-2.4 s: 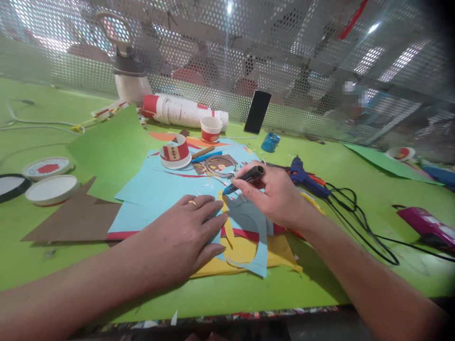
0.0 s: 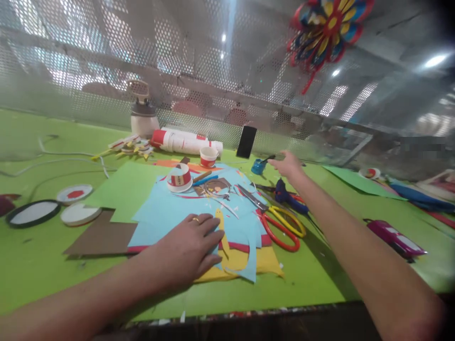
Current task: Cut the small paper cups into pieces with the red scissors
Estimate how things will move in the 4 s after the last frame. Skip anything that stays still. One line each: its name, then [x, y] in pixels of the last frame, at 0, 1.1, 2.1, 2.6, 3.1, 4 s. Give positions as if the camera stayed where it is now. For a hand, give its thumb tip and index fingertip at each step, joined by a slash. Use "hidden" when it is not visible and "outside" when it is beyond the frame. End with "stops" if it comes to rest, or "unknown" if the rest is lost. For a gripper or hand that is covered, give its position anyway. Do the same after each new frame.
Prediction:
narrow yellow paper cutout: [223, 233] [223, 233] [219, 231] [229, 232] [232, 223] [236, 216]
left hand: [218, 255]/[222, 242] [212, 227]/[208, 231] [214, 220]/[218, 193] [230, 218]/[230, 186] [237, 223]/[229, 223] [233, 212]/[225, 219]
right hand: [267, 159]/[270, 158] [227, 230]/[230, 231] [219, 233]/[223, 227] [228, 217]/[230, 219] [234, 215]/[238, 214] [238, 203]/[239, 206]

